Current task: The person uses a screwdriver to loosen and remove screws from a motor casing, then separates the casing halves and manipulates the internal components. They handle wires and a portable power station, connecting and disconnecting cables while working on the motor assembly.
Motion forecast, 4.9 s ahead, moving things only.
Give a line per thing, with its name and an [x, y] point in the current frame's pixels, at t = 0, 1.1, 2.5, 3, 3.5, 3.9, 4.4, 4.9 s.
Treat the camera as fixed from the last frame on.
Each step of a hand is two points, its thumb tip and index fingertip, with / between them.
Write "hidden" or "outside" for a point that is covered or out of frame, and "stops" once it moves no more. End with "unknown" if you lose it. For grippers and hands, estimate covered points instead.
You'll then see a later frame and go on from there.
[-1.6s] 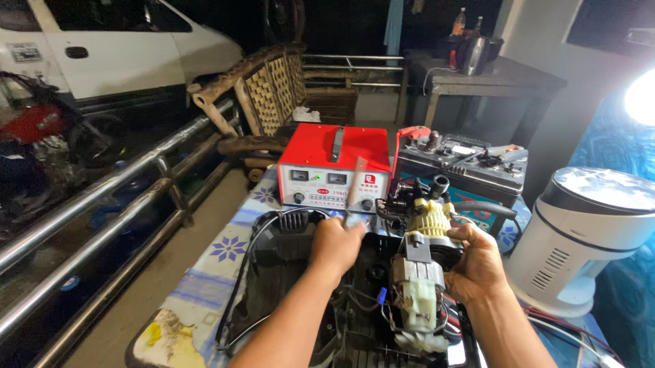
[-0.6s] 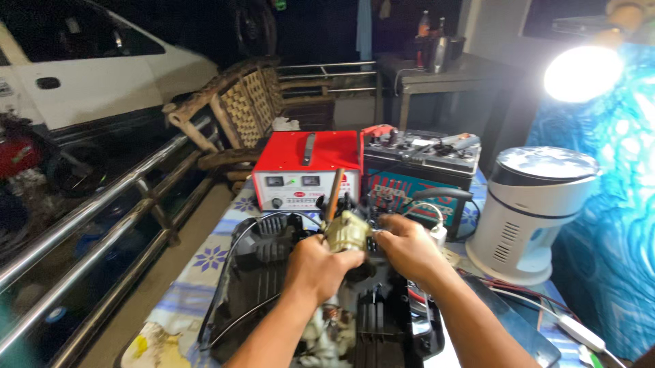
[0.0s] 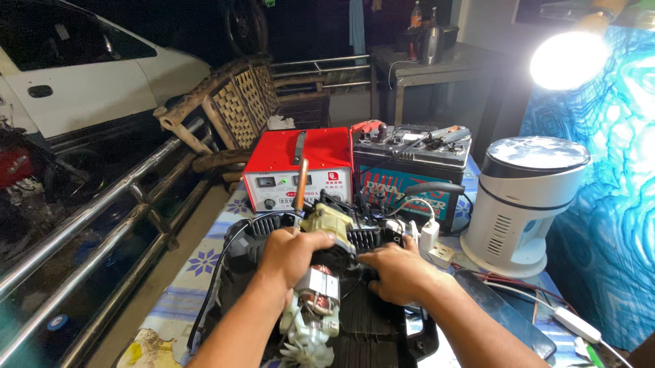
wooden-handled knife: [299, 204] [286, 189] [351, 211] [360, 211] [385, 218] [392, 228] [393, 238] [319, 224]
motor and pump assembly: [320, 271] [315, 270] [344, 285] [348, 287] [366, 295] [365, 299] [365, 306] [362, 292]
black plastic casing half: [370, 312] [369, 316] [385, 313] [388, 311] [394, 317] [393, 317] [393, 323] [388, 310]
left hand: [328, 238]/[328, 244] [322, 221]/[324, 223] [364, 257]/[356, 256] [370, 259]/[357, 258] [398, 268]/[364, 257] [395, 277]/[371, 267] [397, 279]/[368, 276] [323, 238]/[332, 257]
right hand: [375, 290]/[360, 258] [371, 247]/[370, 223] [398, 241]/[404, 227] [400, 242]/[408, 229] [403, 246]/[406, 238] [401, 246]/[404, 239] [398, 242]/[403, 241] [374, 246]/[392, 217]

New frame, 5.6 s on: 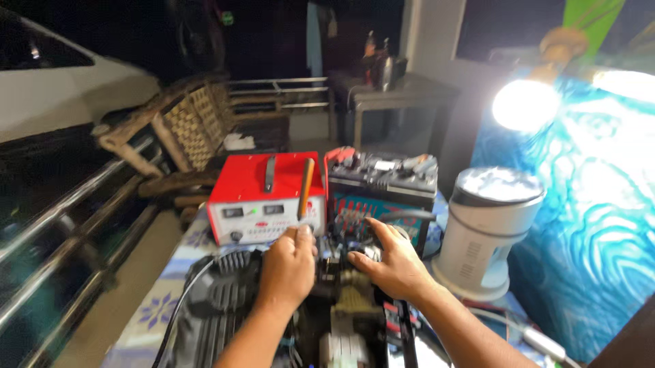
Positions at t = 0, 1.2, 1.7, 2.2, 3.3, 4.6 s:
wooden-handled knife: [303, 210] [351, 78] [357, 47] [390, 27] [420, 9] [415, 29]
left hand: [304, 229]/[311, 245] [346, 106]/[345, 103] [348, 59]/[346, 64] [378, 39]/[375, 43] [406, 21]/[407, 32] [402, 41]/[400, 51]
right hand: [354, 258]/[371, 218] [377, 147]/[382, 132] [392, 90]/[398, 76] [417, 76]/[426, 65] [450, 61]/[469, 36] [434, 86]/[450, 56]

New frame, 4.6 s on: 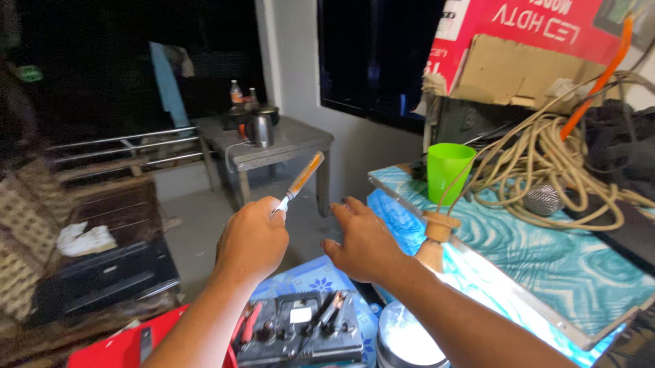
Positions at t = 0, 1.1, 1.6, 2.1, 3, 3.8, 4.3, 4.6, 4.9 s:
wooden-handled knife: [293, 191] outside outside outside outside outside outside outside outside
left hand: [280, 212]/[280, 214] outside outside outside outside outside outside outside outside
right hand: [326, 246]/[335, 204] outside outside outside outside outside outside outside outside

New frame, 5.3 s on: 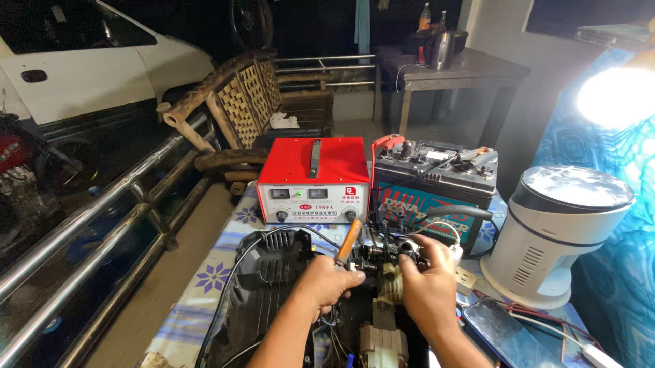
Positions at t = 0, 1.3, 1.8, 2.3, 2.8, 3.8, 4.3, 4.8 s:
wooden-handled knife: [343, 256] [309, 238] [326, 263] [323, 258] [324, 262] [331, 267] [331, 264] [315, 248]
motor and pump assembly: [385, 317] [378, 311] [368, 314] stops
black plastic casing half: [356, 319] [356, 319] [390, 310] [398, 312] [397, 320] [398, 318] [398, 323] [399, 324]
left hand: [361, 276]/[349, 280] [320, 251]/[307, 258] [331, 273]/[321, 278] [338, 273]/[321, 269] [336, 276]/[320, 269] [340, 276]/[323, 270] [335, 274]/[327, 272] [320, 259]/[324, 268]
right hand: [404, 258]/[414, 239] [392, 279]/[408, 262] [409, 275]/[401, 271] [412, 279]/[401, 277] [414, 281]/[409, 281] [418, 284]/[410, 280] stops

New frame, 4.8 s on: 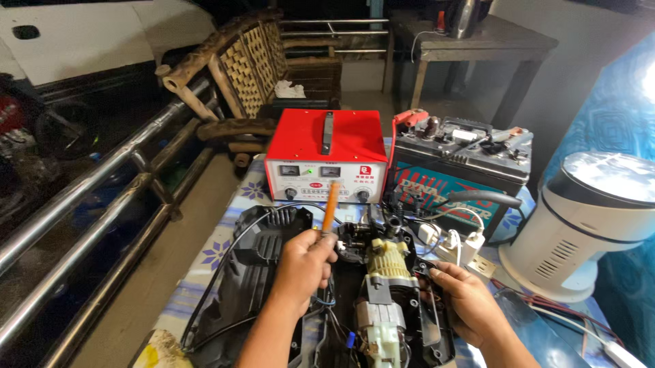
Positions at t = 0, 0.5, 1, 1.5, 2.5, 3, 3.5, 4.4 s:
wooden-handled knife: [326, 227] [374, 239] [365, 257] [371, 266] [354, 260] [446, 252] [460, 253] [417, 289]
black plastic casing half: [411, 307] [426, 339] stops
black power cable: [227, 248] [227, 248] [264, 222] [229, 251] [324, 225] [378, 218] [380, 239] [377, 236]
left hand: [332, 239]/[336, 248] [374, 264]/[368, 253] [272, 250]/[260, 243] [231, 294]/[209, 272] [317, 258]/[326, 237] [341, 228]/[337, 209] [390, 231]/[383, 223] [380, 229]/[363, 228]
right hand: [433, 269]/[425, 265] [363, 237]/[350, 238] [361, 244]/[349, 248] [359, 254]/[348, 259] [336, 242]/[331, 257] [414, 256]/[404, 242] [438, 254]/[433, 260] [404, 255]/[390, 259]

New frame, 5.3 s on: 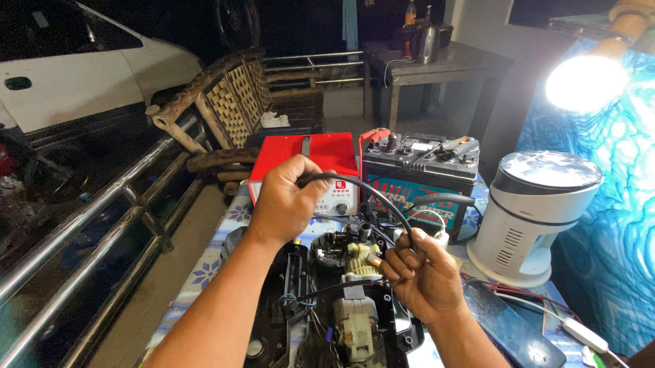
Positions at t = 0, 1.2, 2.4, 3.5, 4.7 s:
black power cable: [374, 192] [398, 185] [382, 205] [380, 160] [349, 142]
crumpled white cloth: hidden [430, 342] hidden hidden [275, 65]
left hand: [330, 181]/[324, 182] [367, 180]/[361, 177] [353, 214]/[348, 216] [363, 161]/[369, 176] [333, 151]/[333, 160]
right hand: [418, 231]/[407, 245] [394, 240]/[399, 228] [406, 166]/[404, 167] [393, 224]/[385, 214] [383, 120]/[384, 93]

